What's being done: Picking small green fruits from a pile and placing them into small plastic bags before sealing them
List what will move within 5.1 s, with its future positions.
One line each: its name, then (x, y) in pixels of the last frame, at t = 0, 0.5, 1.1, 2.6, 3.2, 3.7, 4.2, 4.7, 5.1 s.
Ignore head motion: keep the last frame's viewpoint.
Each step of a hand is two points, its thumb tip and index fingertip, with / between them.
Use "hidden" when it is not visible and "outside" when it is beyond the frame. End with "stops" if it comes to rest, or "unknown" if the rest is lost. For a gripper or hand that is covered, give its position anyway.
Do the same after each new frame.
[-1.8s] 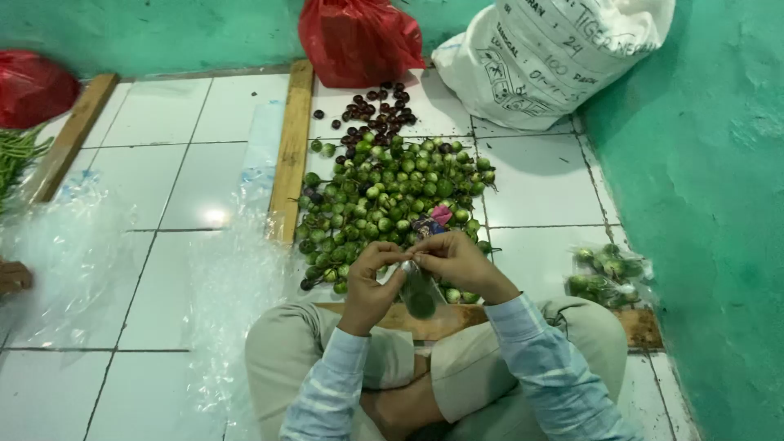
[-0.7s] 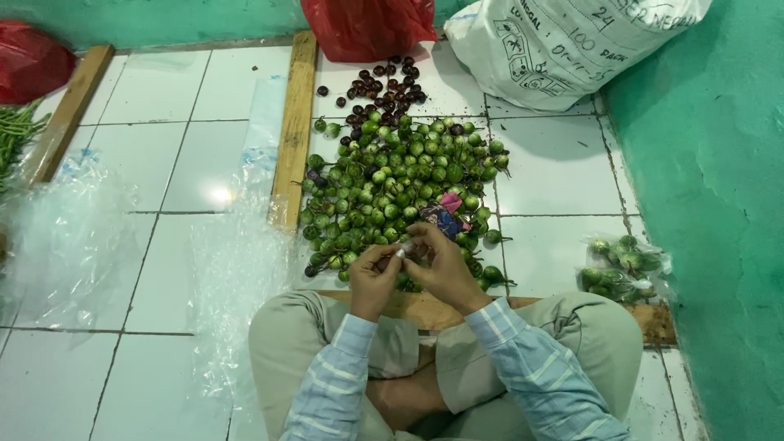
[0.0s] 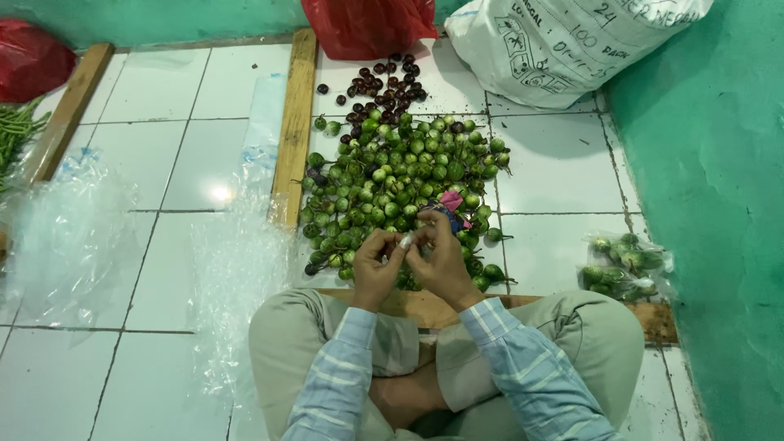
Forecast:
small clear plastic bag of green fruits: (409, 262) (409, 263) (410, 265) (408, 250) (439, 246) (599, 217) (618, 214) (624, 218) (619, 213)
left hand: (405, 238)/(406, 239) (406, 237)/(404, 243) (414, 240)/(410, 242) (385, 230)/(386, 241) (415, 208)/(427, 206) (579, 228)/(576, 208) (593, 211)/(591, 201) (592, 226)/(608, 213) (543, 253)/(548, 244)
right hand: (412, 248)/(416, 216) (412, 241)/(408, 232) (421, 241)/(419, 238) (411, 266)/(413, 232) (443, 257)/(448, 251) (613, 212)/(613, 223) (621, 211)/(616, 223) (606, 216)/(616, 223) (570, 211)/(573, 203)

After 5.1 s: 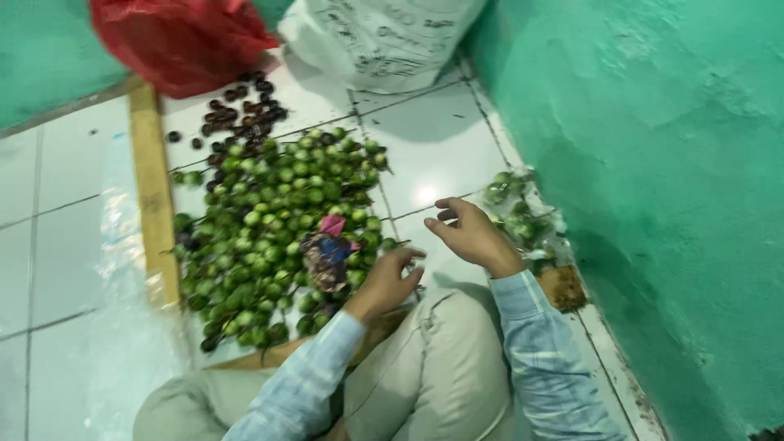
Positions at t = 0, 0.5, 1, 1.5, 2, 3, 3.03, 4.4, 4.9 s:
pink patterned cloth: (330, 254) (319, 251) (322, 256) (310, 258) (282, 268) (290, 275) (289, 275) (274, 258) (268, 280)
small round green fruit: hidden hidden hidden hidden (288, 286) hidden hidden (256, 289) (254, 291)
left hand: (419, 270)/(426, 256) (308, 364)/(303, 364) (288, 340)/(285, 347) (313, 293)/(296, 282) (291, 279)/(284, 274) (286, 294)/(274, 280) (286, 294)/(274, 280) (257, 299)/(249, 281) (273, 299)/(255, 275)
right hand: (428, 222)/(437, 206) (315, 299)/(319, 264) (310, 279)/(307, 251) (306, 262)/(311, 256) (249, 279)/(270, 257) (280, 301)/(269, 275) (276, 299)/(268, 276) (253, 263)/(248, 296) (247, 293)/(250, 290)

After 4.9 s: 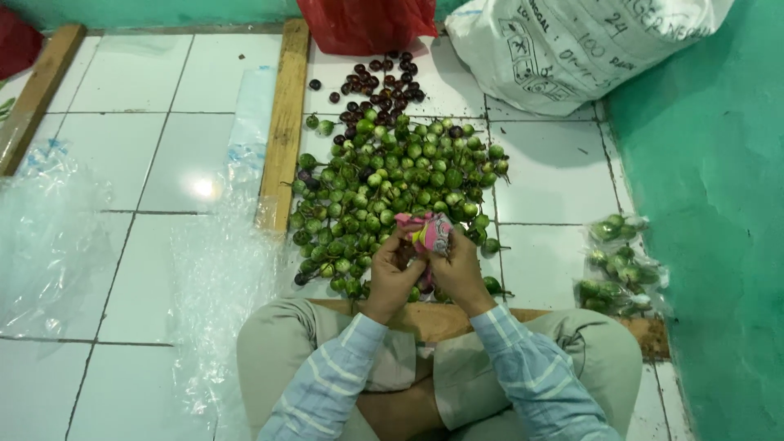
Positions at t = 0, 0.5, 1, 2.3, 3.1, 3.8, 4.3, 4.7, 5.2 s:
pink patterned cloth: (426, 235) (441, 228) (433, 234) (446, 232) (427, 241) (495, 213) (525, 210) (531, 209) (521, 215)
small round green fruit: (419, 240) (419, 240) hidden hidden hidden (427, 309) (429, 322) (423, 325) (423, 325)
left hand: (430, 253)/(423, 226) (423, 248)/(415, 227) (425, 247)/(418, 226) (431, 250)/(424, 234) (425, 262)/(405, 211) (429, 318)/(421, 314) (429, 325)/(420, 326) (416, 308)/(399, 301) (416, 304)/(406, 299)
right hand: (422, 238)/(421, 238) (456, 225)/(437, 260) (435, 241)/(429, 250) (446, 234)/(432, 244) (425, 248)/(432, 252) (486, 216)/(483, 217) (518, 209)/(513, 231) (528, 206)/(522, 229) (513, 217)/(507, 238)

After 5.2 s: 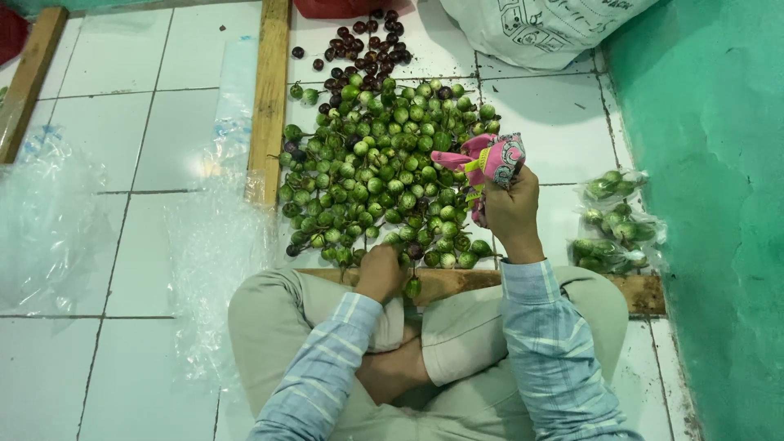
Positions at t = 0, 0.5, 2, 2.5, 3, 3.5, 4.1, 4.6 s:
pink patterned cloth: (489, 163) (483, 160) (388, 203) (385, 216) (396, 199) (384, 229) (391, 213) (407, 195)
small round green fruit: hidden (398, 234) hidden hidden (380, 219) hidden hidden (374, 216)
left hand: (403, 266)/(393, 262) (407, 242)/(392, 229) (384, 225)/(381, 205) (392, 231)/(381, 214) (383, 225)/(376, 206) (369, 226)/(378, 223) (385, 230)/(371, 197) (366, 216)/(367, 206)
right hand: (481, 165)/(476, 188) (477, 167)/(475, 187) (375, 213)/(367, 222) (386, 227)/(379, 220) (394, 207)/(386, 186) (379, 231)/(385, 220) (377, 226)/(381, 219) (408, 199)/(394, 217)

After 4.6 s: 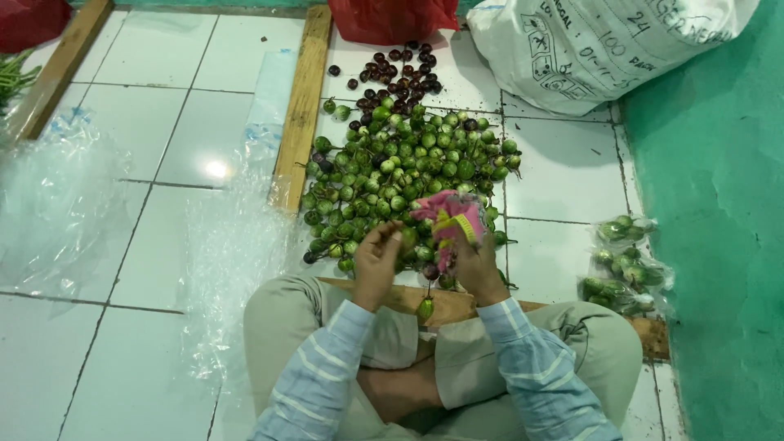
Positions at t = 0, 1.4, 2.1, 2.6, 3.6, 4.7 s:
pink patterned cloth: (450, 220) (414, 246) (492, 203) (508, 198) (512, 198) (419, 242)
small round green fruit: (407, 238) hidden (408, 295) (411, 299) (410, 306) (410, 306)
left hand: (400, 237)/(400, 227) (410, 253)/(409, 261) (414, 297)/(403, 292) (415, 305)/(405, 302) (377, 271)/(364, 263) (405, 250)/(408, 249)
right hand: (453, 225)/(433, 240) (418, 258)/(422, 249) (489, 205)/(485, 210) (501, 200)/(499, 207) (504, 196)/(503, 214) (421, 237)/(427, 245)

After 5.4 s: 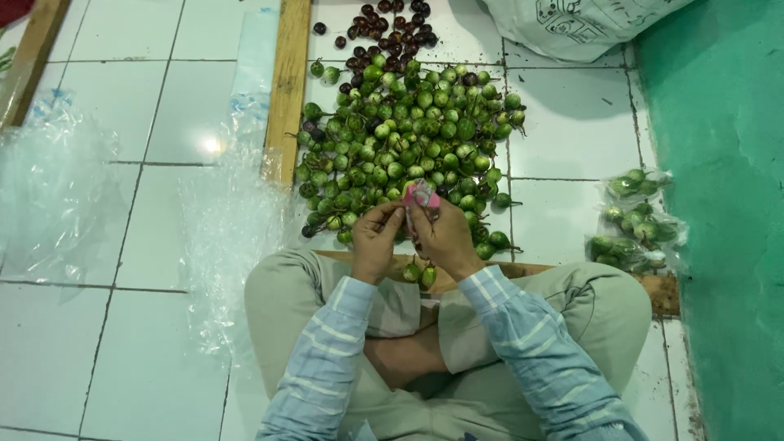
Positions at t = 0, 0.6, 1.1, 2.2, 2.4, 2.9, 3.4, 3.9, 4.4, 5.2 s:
pink patterned cloth: (420, 198) (414, 200) (428, 193) (411, 203) (406, 210) (434, 193) (413, 212) (406, 208) (426, 199) (425, 198)
left hand: (401, 209)/(405, 206) (390, 207)/(395, 214) (415, 219)/(406, 215) (392, 216)/(401, 219) (392, 218)/(398, 222) (389, 206)/(397, 204) (420, 234)/(400, 204) (397, 217)/(397, 220) (401, 215)/(407, 211) (402, 216)/(402, 200)
right hand: (410, 202)/(414, 218) (392, 217)/(406, 207) (417, 203)/(416, 203) (393, 225)/(415, 193) (397, 223)/(414, 217) (422, 190)/(418, 176) (410, 226)/(421, 224) (395, 233)/(409, 204) (417, 201)/(425, 209) (407, 207)/(413, 208)

